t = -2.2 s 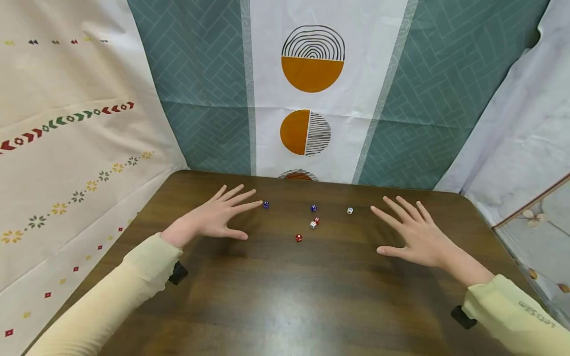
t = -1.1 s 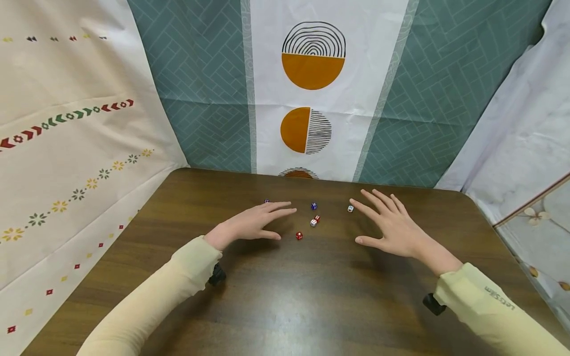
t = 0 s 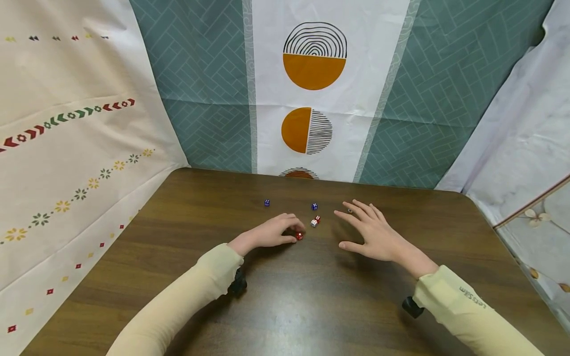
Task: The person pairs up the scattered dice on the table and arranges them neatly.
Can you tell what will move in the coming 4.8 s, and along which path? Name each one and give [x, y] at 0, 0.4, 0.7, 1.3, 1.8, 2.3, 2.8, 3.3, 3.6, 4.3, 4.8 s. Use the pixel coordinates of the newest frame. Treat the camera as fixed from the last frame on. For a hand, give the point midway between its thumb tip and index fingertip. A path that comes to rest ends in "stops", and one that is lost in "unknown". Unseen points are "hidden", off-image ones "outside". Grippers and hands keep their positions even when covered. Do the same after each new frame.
red die: [300, 236] [300, 236] [300, 237] [301, 240] [304, 249] [308, 253] [309, 258] stops
left hand: [298, 237] [298, 238] [298, 239] [298, 242] [301, 251] [305, 255] [307, 260] stops
right hand: [335, 228] [332, 230] [331, 232] [323, 238] [318, 242] [314, 252] [312, 260] stops

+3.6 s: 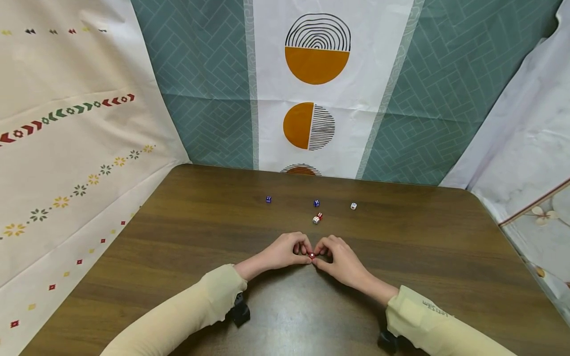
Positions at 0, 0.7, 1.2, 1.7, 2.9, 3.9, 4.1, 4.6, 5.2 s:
red die: [320, 216] [320, 216] [320, 216] [320, 216] [320, 216] [321, 218] [322, 220] [323, 221] [324, 227]
right hand: [311, 259] [311, 260] [311, 260] [313, 260] [321, 218] [317, 220] [318, 221] [320, 224] [322, 229]

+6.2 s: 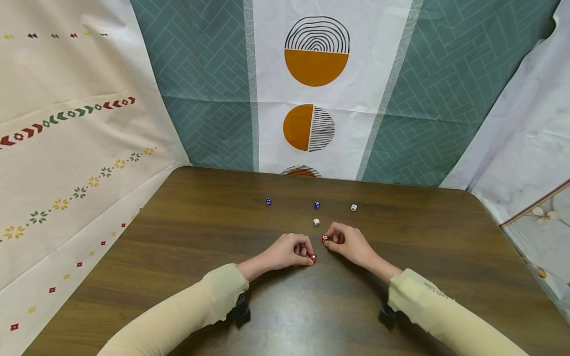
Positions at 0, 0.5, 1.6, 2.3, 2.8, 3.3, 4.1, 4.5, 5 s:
red die: [325, 238] [324, 246] [320, 258] [320, 259] [320, 259] [320, 259] hidden hidden [319, 259]
right hand: [322, 242] [322, 250] [318, 262] stops

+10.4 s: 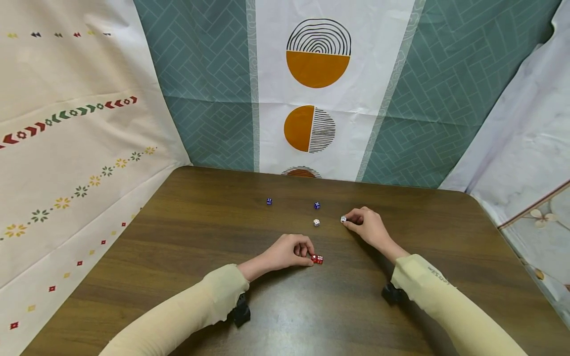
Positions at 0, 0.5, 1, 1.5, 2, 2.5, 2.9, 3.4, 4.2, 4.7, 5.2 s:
white die: [343, 220] [338, 225] [334, 230] [329, 233] [325, 238] [323, 243] stops
left hand: [310, 261] [311, 261] [310, 261] [311, 261] [311, 261] [311, 260] [311, 260] [311, 260] [311, 260] [305, 260] [307, 225]
right hand: [342, 222] [336, 229] [332, 233] [327, 237] [324, 241] [320, 246] stops

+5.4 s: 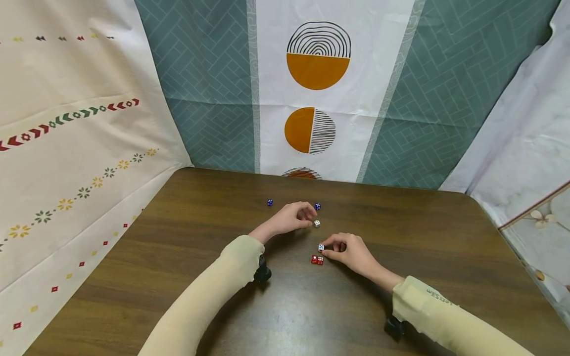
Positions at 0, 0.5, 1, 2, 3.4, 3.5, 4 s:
white die: [317, 223] [317, 223] [316, 226] [307, 238] [314, 246] stops
left hand: [311, 221] [314, 223] [313, 227] [304, 240] [310, 248] stops

